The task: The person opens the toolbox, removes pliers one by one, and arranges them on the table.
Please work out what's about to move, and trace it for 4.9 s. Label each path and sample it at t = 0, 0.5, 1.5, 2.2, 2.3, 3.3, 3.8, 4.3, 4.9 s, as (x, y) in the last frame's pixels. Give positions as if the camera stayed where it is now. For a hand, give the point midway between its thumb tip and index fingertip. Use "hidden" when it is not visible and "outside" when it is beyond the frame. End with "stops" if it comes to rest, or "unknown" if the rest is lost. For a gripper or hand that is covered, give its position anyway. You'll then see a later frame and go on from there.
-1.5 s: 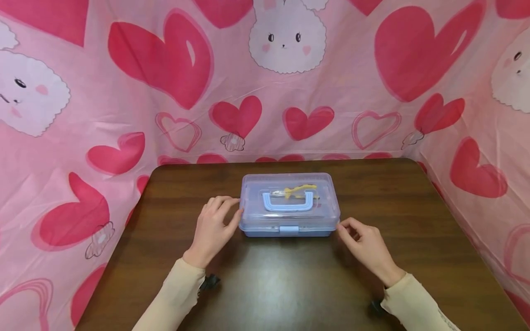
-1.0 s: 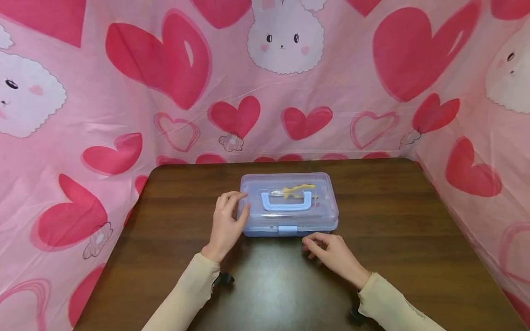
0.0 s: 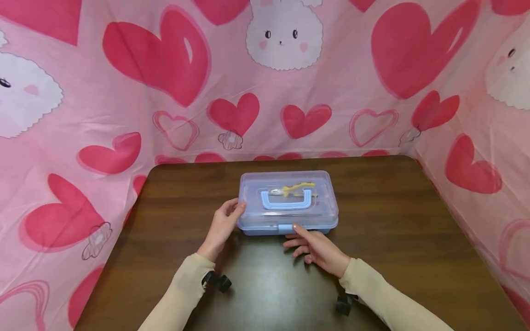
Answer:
left hand: (242, 203) (243, 203) (244, 204) (243, 203) (244, 202) (242, 206) (249, 215) stops
right hand: (290, 235) (289, 234) (291, 232) (295, 234) (295, 236) (333, 236) (331, 217) (324, 219) (322, 221)

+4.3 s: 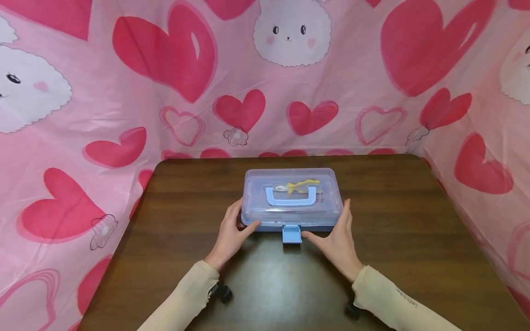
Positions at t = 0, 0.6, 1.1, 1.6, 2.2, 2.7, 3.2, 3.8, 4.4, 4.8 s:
left hand: (253, 211) (252, 210) (252, 210) (252, 210) (249, 205) (244, 200) (242, 185) (241, 161) (241, 157) (246, 161)
right hand: (328, 217) (326, 219) (324, 220) (331, 217) (340, 212) (343, 202) (346, 184) (348, 163) (341, 156) (338, 156)

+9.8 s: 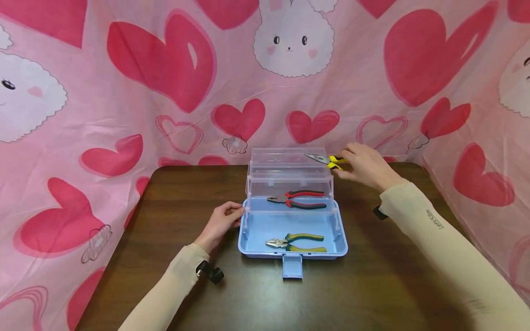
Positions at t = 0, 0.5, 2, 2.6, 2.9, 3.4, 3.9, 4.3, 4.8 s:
yellow needle-nose pliers: (335, 163) (374, 182) (434, 217) (433, 216) (440, 222) stops
right hand: (338, 167) (380, 188) (441, 220) (442, 219) (429, 209) (389, 194) (349, 192) (324, 194) (298, 202)

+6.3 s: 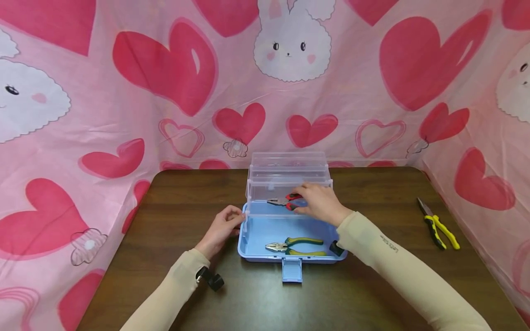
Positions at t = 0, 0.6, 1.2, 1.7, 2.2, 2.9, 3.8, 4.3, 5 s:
red and black pliers: (292, 202) (301, 191) (343, 187) (381, 203) (401, 213) (403, 219) (402, 219) (400, 218) hidden
right hand: (293, 204) (304, 195) (348, 194) (385, 207) (408, 218) (409, 229) (409, 228) (407, 220) (362, 215)

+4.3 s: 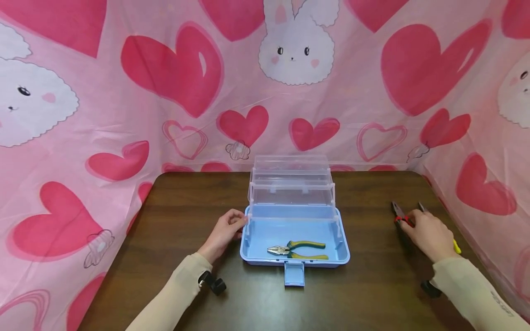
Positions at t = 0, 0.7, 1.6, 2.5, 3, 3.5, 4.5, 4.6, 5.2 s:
green and yellow pliers: (295, 250) (295, 250) (295, 250) (295, 251) (294, 248) (295, 243) (309, 239) (314, 235) (362, 224)
right hand: (409, 223) (365, 218) (312, 248) (304, 253) (300, 250) (300, 251) (313, 245) (318, 242) (363, 231)

